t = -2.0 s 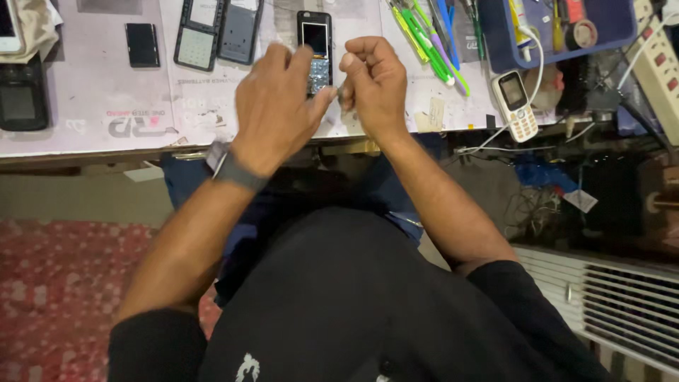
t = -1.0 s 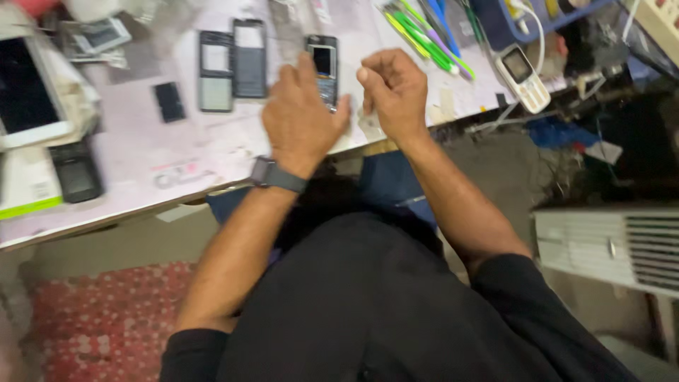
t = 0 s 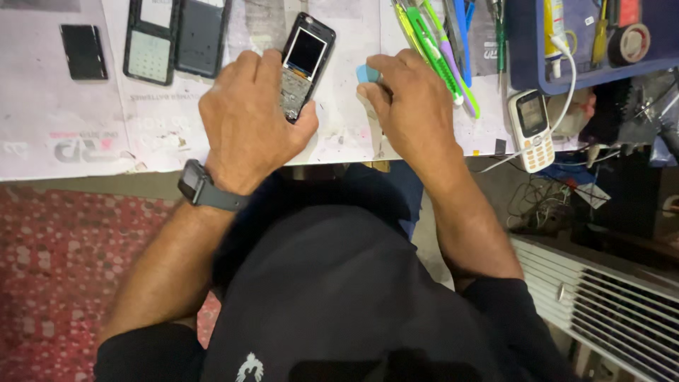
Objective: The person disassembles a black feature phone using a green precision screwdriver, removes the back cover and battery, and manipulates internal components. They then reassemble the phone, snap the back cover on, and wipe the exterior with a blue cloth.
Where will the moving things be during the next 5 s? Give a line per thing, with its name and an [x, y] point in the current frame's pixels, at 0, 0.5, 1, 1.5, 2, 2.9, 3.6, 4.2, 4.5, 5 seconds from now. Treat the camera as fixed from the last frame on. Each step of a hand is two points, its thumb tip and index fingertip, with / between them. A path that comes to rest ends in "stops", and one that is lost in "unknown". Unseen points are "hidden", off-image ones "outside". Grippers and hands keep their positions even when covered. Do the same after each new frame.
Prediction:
black feature phone body: [304, 67] [318, 64] [330, 73] [325, 71] [326, 72] [328, 68] [326, 69] [327, 84] [327, 84] [326, 71]
left hand: [311, 105]/[278, 56] [327, 100]/[294, 38] [343, 99]/[324, 67] [337, 93]/[318, 45] [320, 50]/[352, 40] [289, 27]/[347, 49] [284, 30]/[345, 53] [304, 51]/[354, 60] [304, 55]/[355, 60] [289, 33]/[346, 48]
right hand: [361, 91]/[371, 62] [388, 75]/[384, 52] [417, 87]/[427, 64] [364, 97]/[369, 72] [335, 89]/[353, 36] [333, 85]/[354, 40] [342, 79]/[376, 35] [373, 65]/[377, 43] [376, 67]/[380, 44] [334, 95]/[356, 46]

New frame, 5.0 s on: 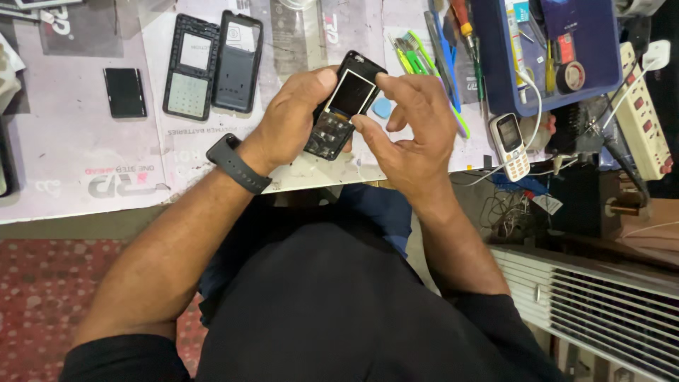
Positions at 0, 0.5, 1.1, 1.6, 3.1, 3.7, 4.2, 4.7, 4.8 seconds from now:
black feature phone body: [345, 105] [347, 106] [351, 108] [346, 105] [341, 94] [331, 86] [327, 82] stops
left hand: [326, 73]/[366, 85] [329, 75]/[368, 95] [332, 91]/[373, 85] [331, 88]/[367, 81] [315, 75]/[357, 89] [298, 58]/[349, 82] [293, 53]/[349, 80] [287, 45]/[346, 57] [288, 45]/[348, 59]
right hand: [358, 124]/[383, 83] [354, 118]/[378, 90] [355, 120]/[380, 95] [345, 124]/[378, 77] [340, 125]/[368, 118] [343, 130]/[365, 117] [329, 150]/[362, 129] [319, 171]/[345, 133] [318, 171]/[343, 132]

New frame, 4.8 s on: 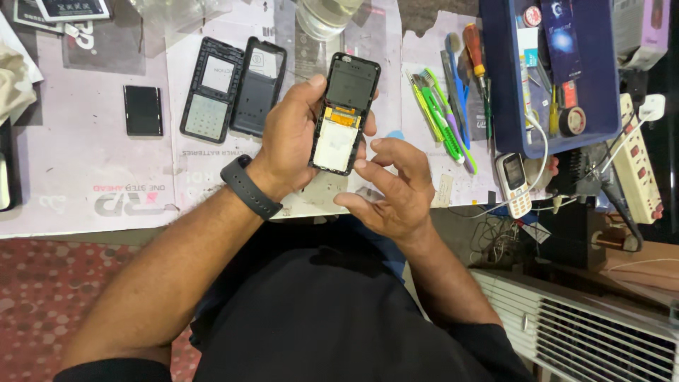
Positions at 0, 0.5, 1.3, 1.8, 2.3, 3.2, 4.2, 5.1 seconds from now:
black feature phone body: [345, 114] [350, 118] [353, 125] [352, 126] [353, 131] [351, 107] [360, 110] [365, 117]
left hand: [314, 75]/[371, 93] [340, 116]/[368, 105] [339, 128]/[372, 120] [336, 129]/[375, 110] [338, 132]/[377, 114] [333, 90]/[370, 91] [352, 101]/[378, 93] [360, 119]/[388, 100]
right hand: [333, 197]/[361, 163] [335, 191]/[358, 155] [339, 182]/[361, 159] [357, 195]/[384, 156] [385, 187]/[394, 140] [388, 180]/[394, 167] [431, 167]/[437, 162] [425, 138]/[435, 127]

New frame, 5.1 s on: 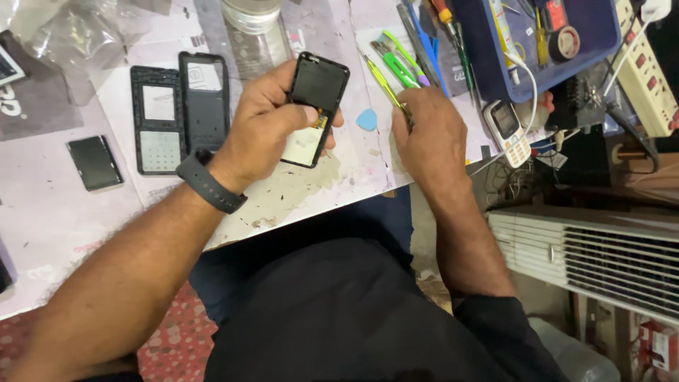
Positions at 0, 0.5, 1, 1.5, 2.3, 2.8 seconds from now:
black feature phone body: [313, 109] [316, 113] [313, 113] [315, 118] stops
green precision screwdriver: [386, 88] [392, 96] [378, 102] [435, 142] [422, 149] [411, 140]
left hand: [307, 114]/[334, 85] [296, 122]/[338, 91] [297, 118]/[335, 87] [298, 122]/[339, 95] [300, 130]/[344, 102] [316, 117]/[345, 98]
right hand: [395, 111]/[401, 96] [410, 130]/[390, 111] [378, 117]/[368, 108] [417, 138]/[442, 130] [422, 141]/[448, 137] [415, 141]/[482, 133]

